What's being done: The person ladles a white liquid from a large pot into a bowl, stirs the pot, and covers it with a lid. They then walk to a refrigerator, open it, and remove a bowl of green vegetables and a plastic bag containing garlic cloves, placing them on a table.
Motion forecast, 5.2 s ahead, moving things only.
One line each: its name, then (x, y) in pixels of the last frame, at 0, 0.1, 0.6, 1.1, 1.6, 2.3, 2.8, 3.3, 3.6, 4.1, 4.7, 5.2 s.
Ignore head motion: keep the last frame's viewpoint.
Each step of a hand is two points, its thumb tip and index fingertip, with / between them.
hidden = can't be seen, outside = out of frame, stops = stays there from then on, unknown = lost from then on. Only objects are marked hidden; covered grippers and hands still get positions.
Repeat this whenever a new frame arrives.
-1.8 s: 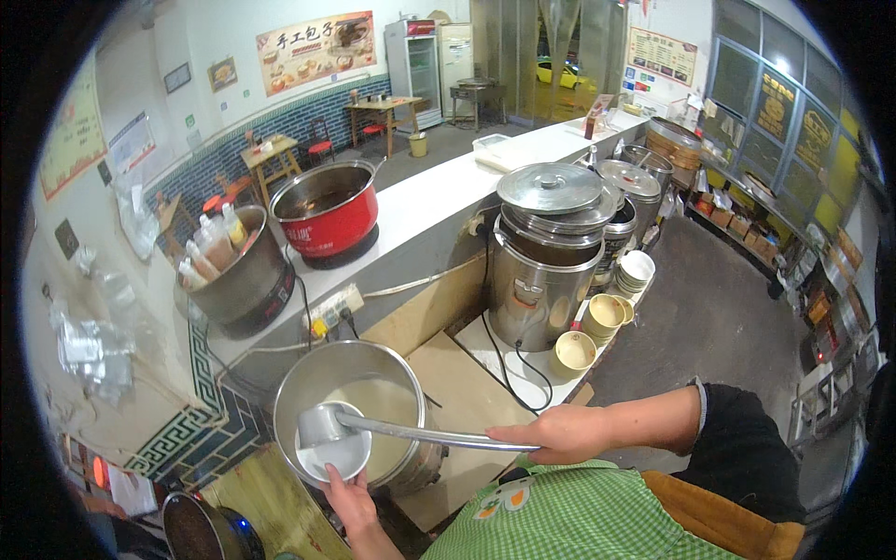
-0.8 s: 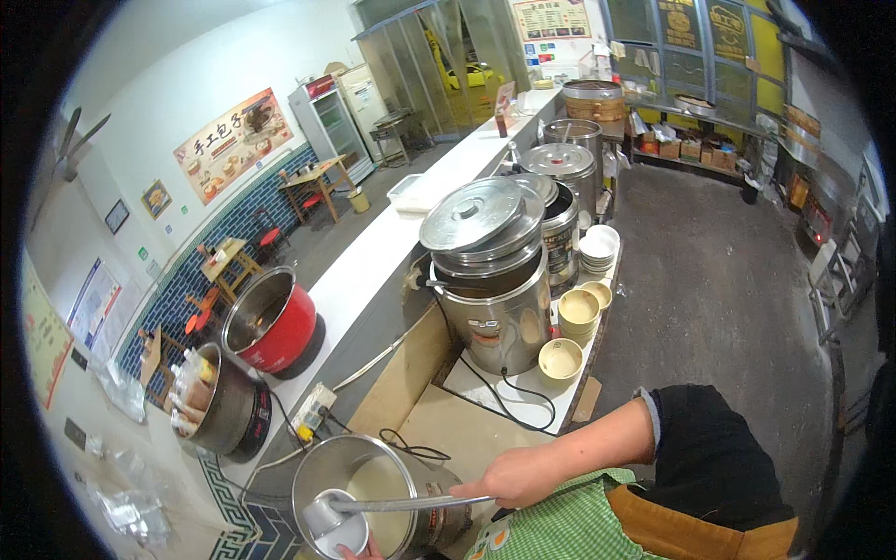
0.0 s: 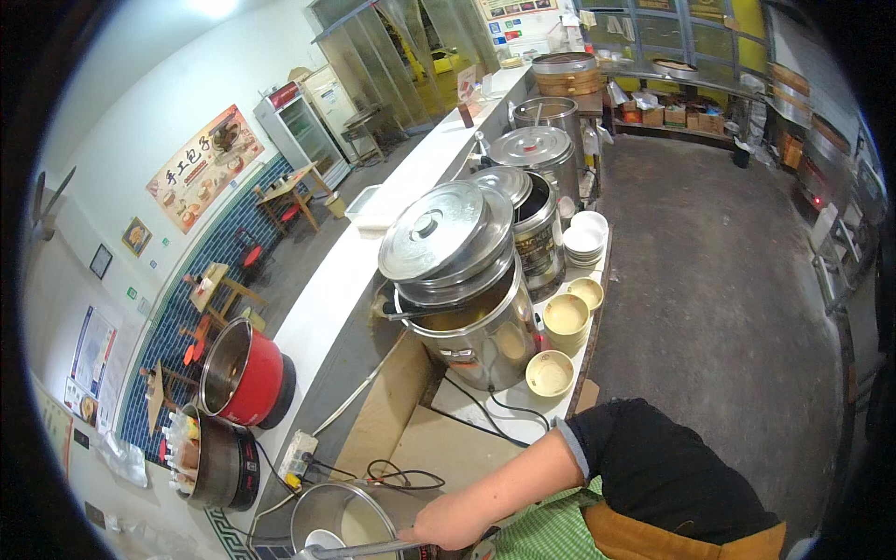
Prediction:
white bowl: (323, 543) (326, 545) (324, 549) outside outside outside outside outside (336, 559) outside outside outside
long steel ladle: (367, 549) (357, 543) outside outside outside (384, 542) (372, 549) (386, 539) (377, 543) outside (371, 529) (363, 519)
left hand: outside outside outside outside outside outside outside outside/(306, 559) outside outside outside outside
right hand: (448, 539)/(428, 536) (442, 536)/(423, 532) (449, 548)/(415, 543) outside/(407, 551) outside/(411, 555) (407, 546)/(406, 542) (410, 551)/(403, 545) (441, 556)/(428, 536) outside/(421, 538) outside (440, 533)/(408, 516) (393, 494)/(375, 497)

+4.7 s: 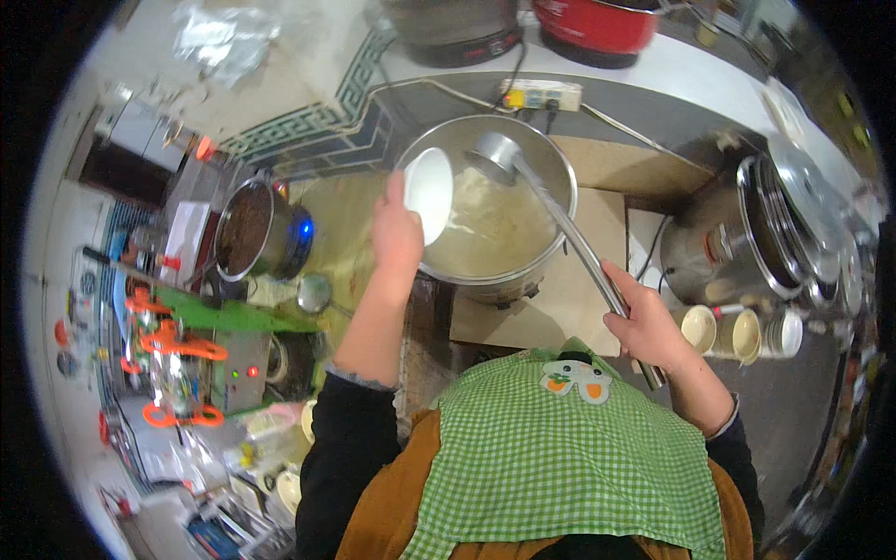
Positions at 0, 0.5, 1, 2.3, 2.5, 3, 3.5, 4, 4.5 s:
white bowl: (428, 195) (334, 242) (348, 250) hidden hidden (317, 290) stops
long steel ladle: (567, 231) (521, 198) (550, 250) (531, 251) (477, 237) (532, 203) (478, 238) (536, 223) (470, 230)
small metal strainer: (315, 294) (315, 294) (315, 294) hidden hidden (348, 265) (350, 254) (325, 292) (325, 292)
left hand: (405, 213)/(397, 174) (344, 264)/(322, 254) (354, 268)/(349, 270) (394, 224)/(384, 217) (391, 226)/(381, 219) (354, 279)/(351, 278) (356, 277)/(367, 285) (354, 263)/(365, 267) (354, 251)/(361, 254)
right hand: (616, 323)/(608, 272) (586, 226)/(563, 204) (573, 271)/(572, 272) (540, 258)/(537, 256) (507, 260)/(507, 258) (551, 252)/(551, 249) (504, 264)/(503, 252) (555, 264)/(553, 256) (488, 254)/(491, 257)

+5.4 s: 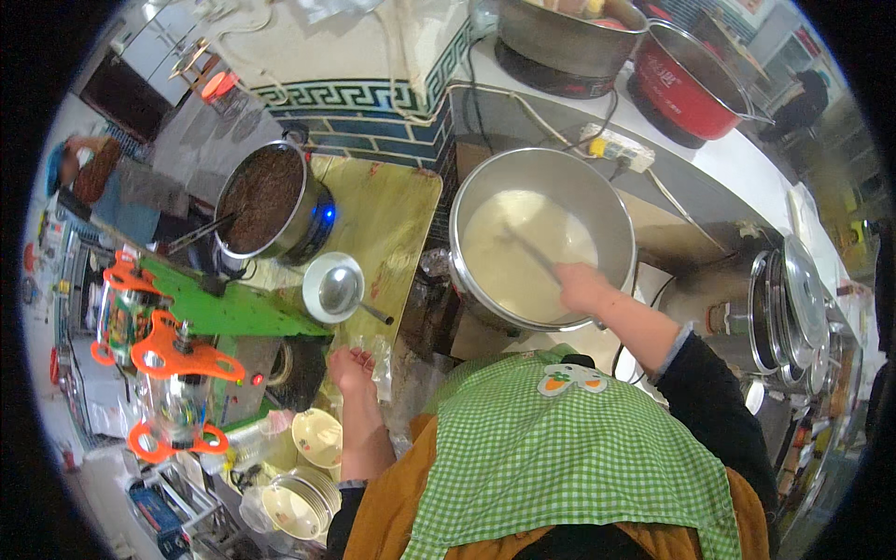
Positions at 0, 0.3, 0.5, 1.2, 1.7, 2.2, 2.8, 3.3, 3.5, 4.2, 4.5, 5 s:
long steel ladle: (539, 258) (591, 282) (552, 301) (547, 301) (577, 297) (574, 261) (570, 257) (542, 259) (580, 258) (579, 281) (536, 267) (546, 303)
left hand: (342, 345)/(347, 348) (343, 359)/(343, 356) (349, 364)/(348, 361) (355, 349)/(354, 344) (353, 336)/(352, 331) (349, 333)/(347, 328) (350, 330)/(349, 324) (351, 331)/(350, 324) (346, 330)/(348, 324) (360, 332)/(362, 327) stops
right hand: (568, 290)/(566, 283) (617, 309)/(613, 304) (588, 315)/(582, 311) (574, 317)/(567, 312) (603, 324)/(602, 318) (595, 301)/(594, 294) (588, 296)/(584, 284) (570, 294)/(567, 293) (593, 302)/(590, 299) (605, 313)/(599, 307) (568, 294)/(564, 285) (585, 318)/(579, 312)

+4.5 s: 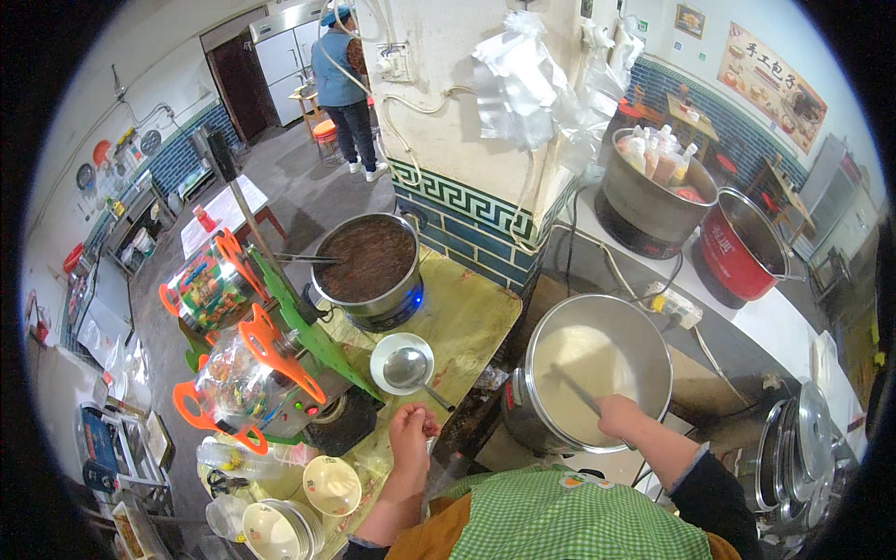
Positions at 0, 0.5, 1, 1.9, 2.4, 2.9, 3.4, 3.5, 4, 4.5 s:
long steel ladle: (585, 396) (586, 427) (606, 427) (591, 390) (583, 409) (627, 428) (606, 408) (600, 405) (620, 428) (612, 405)
right hand: (607, 423)/(605, 416) (617, 445)/(612, 440) (631, 448)/(627, 448) (604, 420)/(602, 419) (602, 432)/(601, 430) (618, 423)/(623, 427) (601, 417)/(606, 418) (593, 420)/(598, 419) (635, 448)/(629, 446) (609, 423)/(610, 422)

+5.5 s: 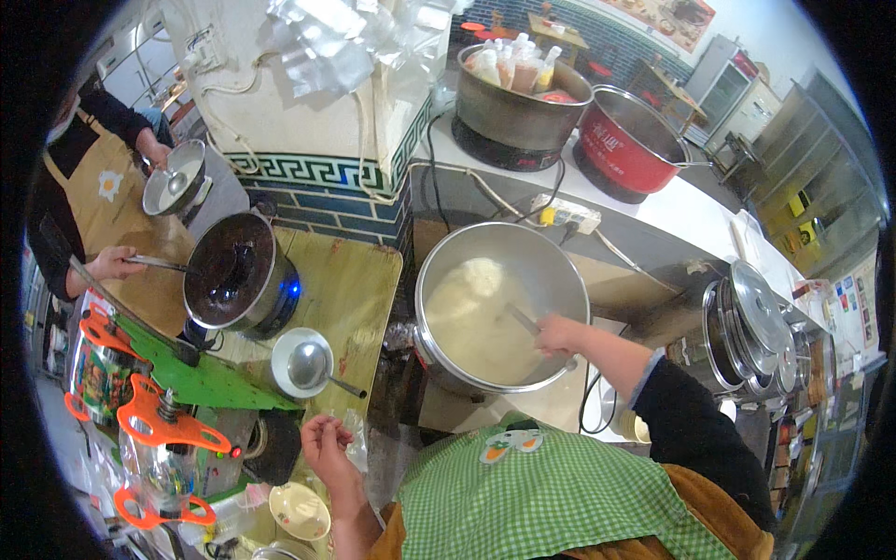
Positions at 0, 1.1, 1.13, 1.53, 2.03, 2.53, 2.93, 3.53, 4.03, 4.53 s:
long steel ladle: (529, 325) (540, 363) (548, 360) (514, 332) (542, 317) (560, 329) (517, 355) (521, 356) (505, 339) (540, 314)
right hand: (542, 347)/(545, 346) (557, 370)/(556, 370) (570, 364)/(569, 366) (527, 351)/(529, 349) (559, 338)/(562, 337) (588, 340)/(590, 342) (547, 364)/(546, 364) (549, 367)/(554, 369) (525, 356)/(520, 351) (570, 337)/(567, 330)

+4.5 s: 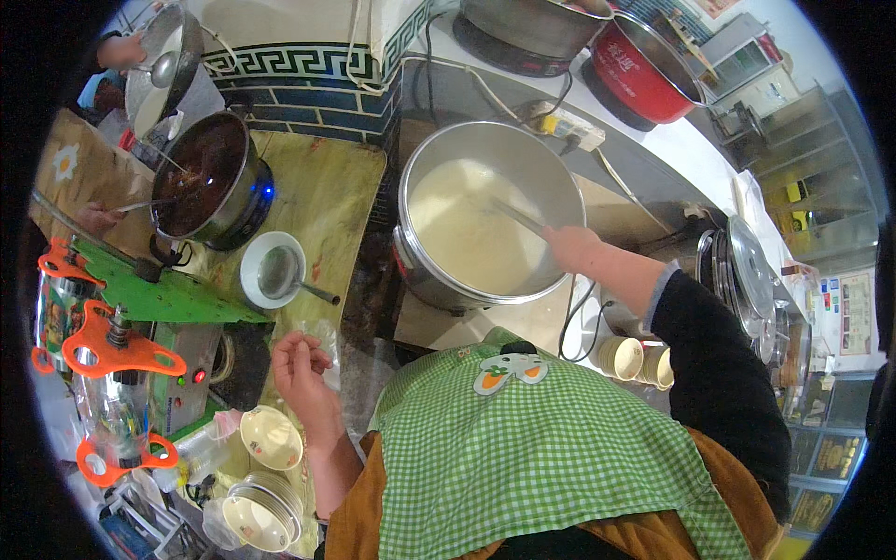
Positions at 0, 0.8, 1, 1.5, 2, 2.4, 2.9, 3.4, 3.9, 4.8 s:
long steel ladle: (532, 225) (551, 243) (549, 250) (531, 262) (532, 279) (541, 305) (580, 314) (562, 306) (588, 345) (590, 411)
steel pot lid: (750, 265) (750, 265) (750, 265) (750, 265) (750, 265) (751, 272) (741, 263) (743, 269) (680, 263) (586, 249)
left hand: (300, 343)/(299, 335) (309, 320)/(308, 311) (318, 302)/(317, 293) (445, 296)/(452, 294) (532, 280)/(541, 287) (542, 297)/(545, 305) (580, 321)/(578, 335) (565, 341)/(551, 305) (594, 306)/(595, 293) (605, 338)/(598, 318)
right hand: (562, 253)/(559, 246) (583, 273)/(577, 270) (583, 285)/(575, 275) (548, 314)/(538, 286) (640, 300)/(634, 279) (752, 320)/(747, 320) (745, 294)/(742, 291) (748, 314)/(745, 309) (713, 314)/(708, 300) (725, 318)/(717, 314)

